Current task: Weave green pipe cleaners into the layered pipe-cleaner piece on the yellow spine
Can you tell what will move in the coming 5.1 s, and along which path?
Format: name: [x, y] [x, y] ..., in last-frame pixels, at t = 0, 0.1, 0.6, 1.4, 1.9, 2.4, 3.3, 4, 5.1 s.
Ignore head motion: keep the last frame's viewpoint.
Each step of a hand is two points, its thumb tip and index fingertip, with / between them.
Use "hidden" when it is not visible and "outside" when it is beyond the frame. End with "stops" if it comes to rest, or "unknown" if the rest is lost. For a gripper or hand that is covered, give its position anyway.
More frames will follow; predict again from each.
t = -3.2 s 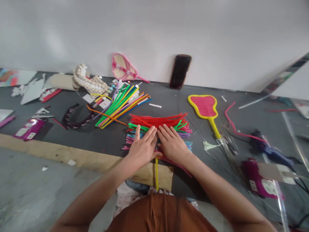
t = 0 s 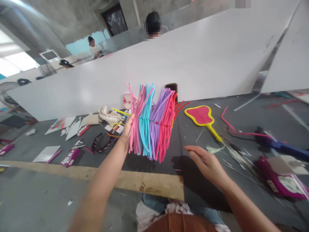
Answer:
layered multicolour pipe-cleaner piece with yellow spine: [152, 121] [155, 128] [149, 131] [154, 127] [159, 149] [159, 149] [158, 141] [159, 140] [152, 138]
left hand: [135, 113]/[143, 113] [138, 120]/[145, 119] [126, 133]/[141, 127] [142, 142]/[142, 134] [163, 172]/[162, 150] [154, 148]/[154, 149] [156, 153]/[161, 145] [143, 140]/[149, 138] [149, 151]/[155, 148]
right hand: [190, 151]/[184, 149] [189, 145]/[184, 145] [183, 142]/[180, 143] [192, 131]/[191, 129] [176, 148]/[171, 148] [161, 146]/[163, 147] [180, 145]/[175, 144] [173, 140]/[169, 134] [159, 158]/[157, 148]

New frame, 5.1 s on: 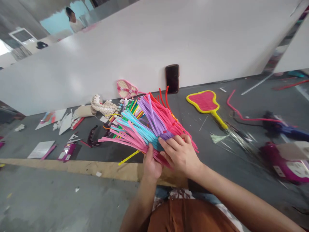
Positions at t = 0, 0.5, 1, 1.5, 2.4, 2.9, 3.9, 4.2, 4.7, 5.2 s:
layered multicolour pipe-cleaner piece with yellow spine: [152, 129] [151, 127] [154, 132] [155, 133] [161, 133] [172, 148] stops
left hand: [150, 143]/[155, 140] [147, 142]/[153, 136] [148, 139]/[155, 130] [147, 140]/[155, 132] [176, 187]/[183, 177] [171, 150]/[172, 141] [173, 157]/[173, 136] [174, 155]/[173, 135] [174, 155]/[172, 135] [173, 154]/[170, 133]
right hand: [162, 150]/[159, 139] [160, 148]/[156, 138] [165, 120]/[161, 122] [166, 126]/[161, 121] [177, 132]/[163, 124] [176, 129]/[173, 122] [180, 163]/[174, 146] [180, 162]/[174, 147] [174, 157]/[173, 142] [182, 159]/[179, 142]

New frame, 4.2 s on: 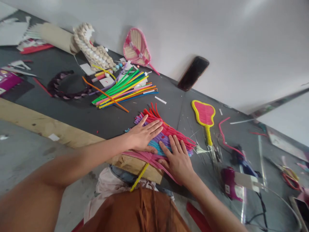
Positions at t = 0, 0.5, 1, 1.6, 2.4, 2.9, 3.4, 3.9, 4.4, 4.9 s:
layered multicolour pipe-cleaner piece with yellow spine: [158, 140] [158, 140] [158, 140] [158, 140] [158, 140] [164, 136] [153, 103] [159, 133] [158, 134] [159, 138]
left hand: [159, 150]/[165, 131] [158, 150]/[164, 130] [158, 148]/[164, 127] [152, 164]/[160, 147] [159, 157]/[164, 141] [160, 152]/[166, 139] [142, 100]/[142, 98] [149, 136]/[151, 140] [151, 144]/[152, 144] [144, 182]/[149, 177]
right hand: [160, 158]/[160, 142] [157, 152]/[162, 137] [164, 156]/[167, 139] [199, 169]/[194, 159] [195, 169]/[190, 160] [208, 169]/[201, 160] [216, 152]/[205, 141] [219, 150]/[213, 141] [177, 169]/[177, 155] [202, 157]/[195, 144]

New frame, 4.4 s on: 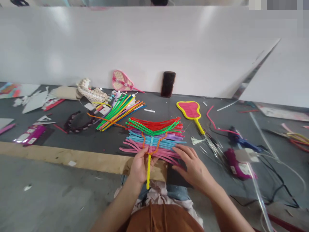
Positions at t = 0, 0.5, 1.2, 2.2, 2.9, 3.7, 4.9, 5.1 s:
single green pipe cleaner: hidden hidden hidden hidden hidden hidden [81, 55] [169, 111]
left hand: [149, 147]/[148, 146] [145, 175]/[151, 174] [153, 155]/[155, 136] [159, 136]/[163, 128] [158, 136]/[162, 129] [150, 130]/[150, 122] [94, 86]/[97, 85] [144, 115]/[143, 114]
right hand: [175, 162]/[171, 148] [186, 142]/[178, 134] [161, 146]/[157, 140] [170, 140]/[170, 137] [159, 133]/[157, 125] [160, 133]/[162, 124] [181, 118]/[177, 113] [167, 122]/[166, 110]

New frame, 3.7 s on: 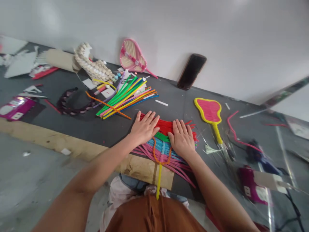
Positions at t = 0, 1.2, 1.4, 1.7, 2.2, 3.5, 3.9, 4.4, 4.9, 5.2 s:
single green pipe cleaner: hidden outside [202, 116] [243, 133] [184, 144] [187, 151] [187, 151] [186, 149] [189, 154] [190, 155]
left hand: [159, 127]/[160, 117] [96, 55]/[102, 55] [163, 114]/[161, 111] [161, 125]/[160, 123] [163, 143]/[162, 143] [161, 140]/[159, 144] [161, 140]/[159, 144] [162, 140]/[160, 143] [161, 141]/[159, 143] [159, 142]/[159, 144]
right hand: [170, 132]/[174, 121] [212, 128]/[207, 119] [198, 133]/[197, 114] [288, 131]/[267, 111] [178, 146]/[176, 146] [176, 145]/[174, 147] [175, 145]/[173, 147] [175, 145]/[172, 147] [171, 144]/[171, 146] [170, 144]/[171, 146]

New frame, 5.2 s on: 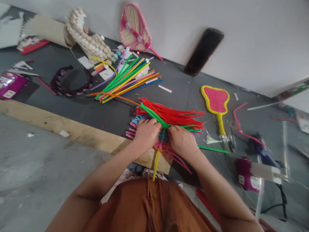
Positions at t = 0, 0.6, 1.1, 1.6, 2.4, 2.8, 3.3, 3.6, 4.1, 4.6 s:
single green pipe cleaner: [189, 143] [196, 146] [197, 144] [197, 146] [198, 151] [198, 151] [195, 148] [201, 145] [195, 146] [172, 133]
left hand: [159, 129]/[158, 131] [159, 127]/[157, 131] [158, 128]/[156, 129] [157, 126]/[156, 127] [160, 127]/[156, 130] [159, 128]/[157, 129] [155, 125]/[156, 129] [156, 125]/[157, 127] [153, 124]/[159, 124] [141, 116]/[147, 117]
right hand: [170, 132]/[170, 134] [170, 132]/[169, 134] [170, 131]/[168, 133] [172, 133]/[169, 134] [175, 134]/[171, 134] [173, 133]/[170, 133] [176, 135]/[171, 133] [176, 133]/[171, 132] [171, 132]/[168, 130] [157, 151]/[152, 145]

